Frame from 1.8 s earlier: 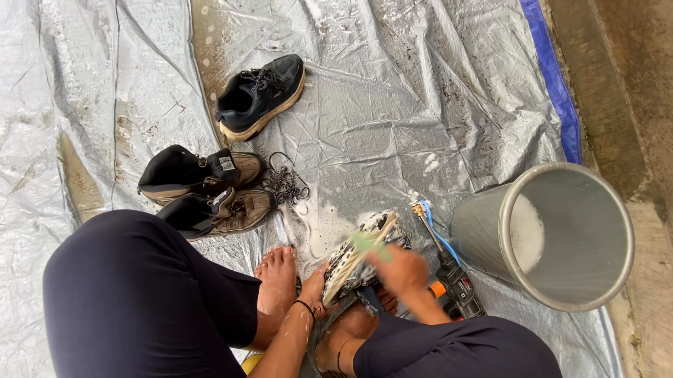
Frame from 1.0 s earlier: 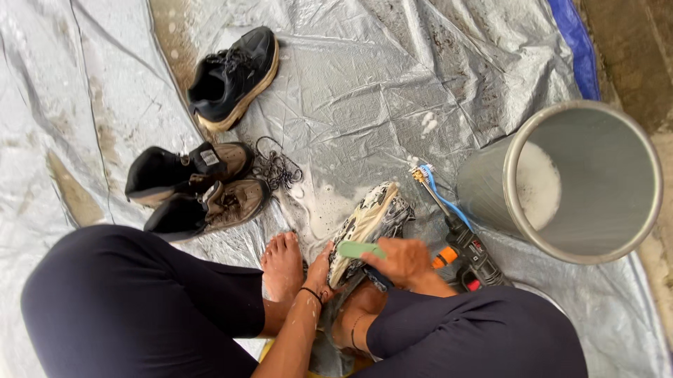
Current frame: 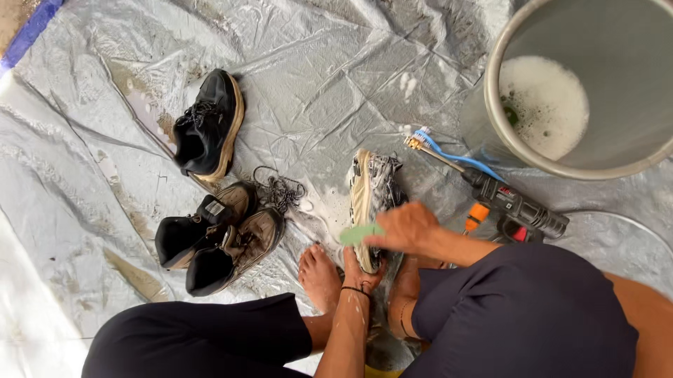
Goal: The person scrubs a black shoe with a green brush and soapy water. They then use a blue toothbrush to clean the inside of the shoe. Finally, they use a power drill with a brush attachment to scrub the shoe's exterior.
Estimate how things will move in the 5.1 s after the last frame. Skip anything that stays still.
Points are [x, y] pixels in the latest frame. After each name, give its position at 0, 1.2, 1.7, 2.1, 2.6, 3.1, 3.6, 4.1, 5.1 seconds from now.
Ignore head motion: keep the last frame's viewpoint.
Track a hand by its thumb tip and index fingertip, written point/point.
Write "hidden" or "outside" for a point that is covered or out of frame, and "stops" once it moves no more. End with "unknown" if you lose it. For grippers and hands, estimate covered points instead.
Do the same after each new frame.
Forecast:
soapy black sneaker with cream sole: [373, 203] [362, 194] [363, 197] [364, 206] [367, 195] [369, 190] [367, 201] [336, 129] [349, 138]
green scrub brush: [361, 233] [377, 185] [352, 222] [359, 172] [365, 153] [568, 60] [537, 39] [500, 13] [369, 167]
left hand: [345, 230]/[376, 241] [339, 215]/[364, 218] [337, 232]/[362, 239] [342, 216]/[363, 229] [343, 216]/[366, 235] [342, 200]/[351, 233] [379, 180]/[351, 197] [356, 157]/[301, 132] [324, 138]/[313, 150]
right hand: [364, 237]/[393, 233] [383, 206]/[404, 202] [357, 222]/[384, 211] [362, 195]/[384, 190] [370, 173]/[400, 173] [565, 84]/[607, 105] [524, 133]/[525, 135] [514, 56]/[520, 66] [384, 167]/[373, 178]

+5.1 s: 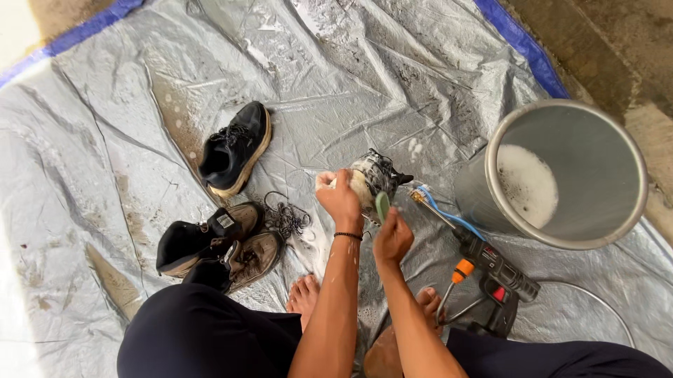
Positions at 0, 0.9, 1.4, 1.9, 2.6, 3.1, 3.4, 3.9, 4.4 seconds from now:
soapy black sneaker with cream sole: [372, 178] [373, 182] [376, 173] [366, 183] [370, 177] [367, 185] [367, 198] [367, 188] [379, 192]
green scrub brush: [383, 207] [392, 220] [396, 215] [388, 218] [354, 182] [378, 197] [343, 191] [346, 192] [373, 203]
left hand: [350, 174]/[339, 182] [349, 170]/[340, 181] [352, 168]/[341, 179] [334, 167]/[328, 178] [347, 166]/[340, 165] [363, 165]/[337, 162] [352, 168]/[331, 169] [339, 168]/[337, 187] [385, 176]/[361, 172]
right hand: [397, 209]/[383, 218] [402, 219]/[384, 240] [404, 224]/[380, 250] [393, 220]/[377, 240] [363, 202]/[353, 216] [377, 208]/[363, 225] [346, 208]/[339, 228] [341, 212]/[343, 234] [371, 221]/[360, 230]

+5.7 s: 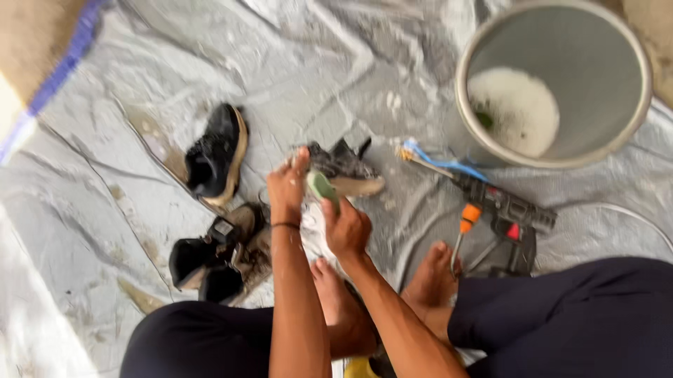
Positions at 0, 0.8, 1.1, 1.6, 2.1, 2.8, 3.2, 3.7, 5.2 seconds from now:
soapy black sneaker with cream sole: [341, 170] [334, 167] [338, 174] [342, 162] [367, 175] [343, 186] [361, 177] [365, 173] [344, 167]
green scrub brush: [322, 188] [347, 171] [383, 167] [377, 151] outside [523, 33] [521, 53] [353, 218] [364, 178]
left hand: [309, 148]/[309, 141] [309, 148]/[304, 155] [322, 153]/[305, 153] [321, 153]/[311, 157] [366, 154]/[351, 181] [334, 175]/[311, 192] [341, 193]/[341, 193] [337, 197]/[365, 199] [327, 196]/[344, 147]
right hand: [326, 192]/[338, 209] [347, 183]/[352, 207] [383, 173]/[386, 203] [379, 169]/[381, 198] [521, 17]/[527, 47] [511, 136]/[513, 146] [554, 68]/[544, 91] [362, 200]/[386, 219] [374, 183]/[359, 207]

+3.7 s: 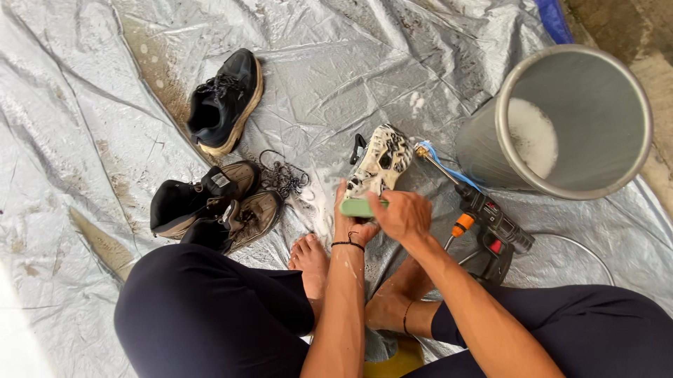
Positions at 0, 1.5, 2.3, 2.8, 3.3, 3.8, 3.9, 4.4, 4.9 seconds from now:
soapy black sneaker with cream sole: [376, 168] [370, 155] [366, 155] [373, 155] [366, 152] [368, 157] [363, 153] [367, 156] [373, 165]
green scrub brush: [360, 208] [380, 171] [404, 161] [422, 154] [367, 173] [386, 155] [385, 127] [388, 139] [401, 141]
left hand: [345, 184]/[369, 193] [347, 180]/[375, 136] [352, 191]/[366, 139] [352, 181]/[375, 131] [346, 181]/[363, 147] [348, 180]/[355, 159] [348, 180]/[351, 157] [357, 192]/[357, 158] [361, 198]/[360, 166]
right hand: [374, 192]/[390, 215] [390, 178]/[367, 198] [491, 156]/[494, 171] [421, 186]/[413, 180] [367, 197]/[375, 171] [378, 183]/[389, 161] [382, 167]/[393, 142] [378, 174]/[392, 150] [395, 167]/[407, 147]

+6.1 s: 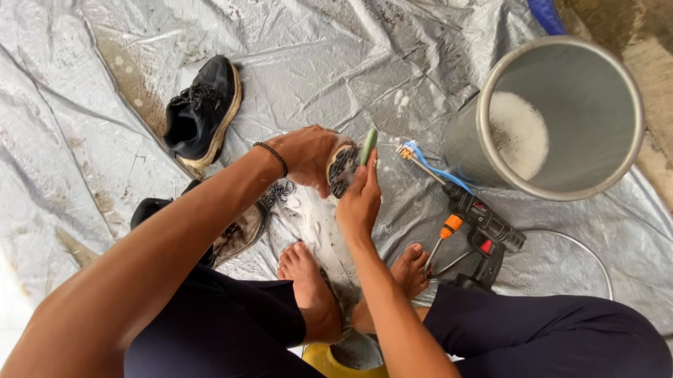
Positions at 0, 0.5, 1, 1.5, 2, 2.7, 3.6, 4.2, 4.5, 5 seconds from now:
soapy black sneaker with cream sole: [343, 168] [336, 169] [336, 169] [332, 162] [337, 164] [340, 161] [347, 164] [341, 163] [340, 155] [332, 157]
green scrub brush: [369, 147] [366, 146] [364, 154] [361, 155] [351, 183] [357, 171] [354, 179] [346, 191] [352, 173] [336, 179]
left hand: [330, 202]/[357, 150] [324, 204]/[349, 153] [322, 200]/[345, 152] [325, 198]/[342, 151] [327, 200]/[345, 151] [329, 202]/[348, 158] [336, 206]/[350, 163] [340, 202]/[342, 162] [340, 196]/[345, 150] [328, 199]/[339, 156]
right hand: [362, 181]/[374, 158] [362, 181]/[373, 161] [358, 188]/[370, 161] [351, 188]/[366, 162] [342, 207]/[359, 186] [342, 198]/[362, 179] [338, 202]/[361, 181] [338, 215]/[357, 186] [341, 199]/[363, 173] [330, 208]/[349, 183]

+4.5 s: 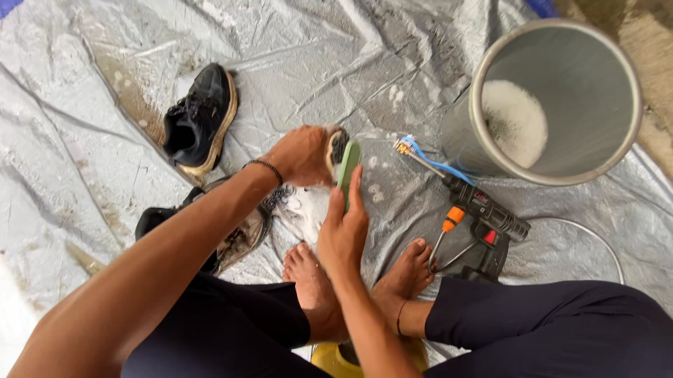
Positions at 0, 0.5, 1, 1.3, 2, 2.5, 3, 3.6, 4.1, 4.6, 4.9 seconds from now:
soapy black sneaker with cream sole: [336, 152] [329, 154] [329, 152] [327, 152] [328, 155] [322, 164] [325, 160] [319, 164] [324, 166] stops
green scrub brush: [348, 168] [333, 176] [338, 178] [348, 132] [323, 171] [333, 196] [353, 197] [402, 159] [453, 120] [358, 167] [359, 176]
left hand: [338, 192]/[341, 147] [327, 196]/[336, 153] [329, 196]/[337, 150] [320, 192]/[336, 140] [314, 195]/[331, 150] [313, 198]/[312, 169] [313, 192]/[313, 150] [289, 182]/[307, 137] [303, 197]/[305, 149] [296, 187]/[310, 148] [285, 187]/[299, 154]
right hand: [338, 195]/[359, 168] [328, 204]/[346, 179] [335, 210]/[346, 178] [343, 177]/[355, 147] [323, 204]/[333, 172] [328, 224]/[344, 200] [338, 211]/[358, 191] [504, 159]/[507, 167] [444, 154]/[431, 155] [357, 185]/[354, 203] [360, 186]/[357, 206]

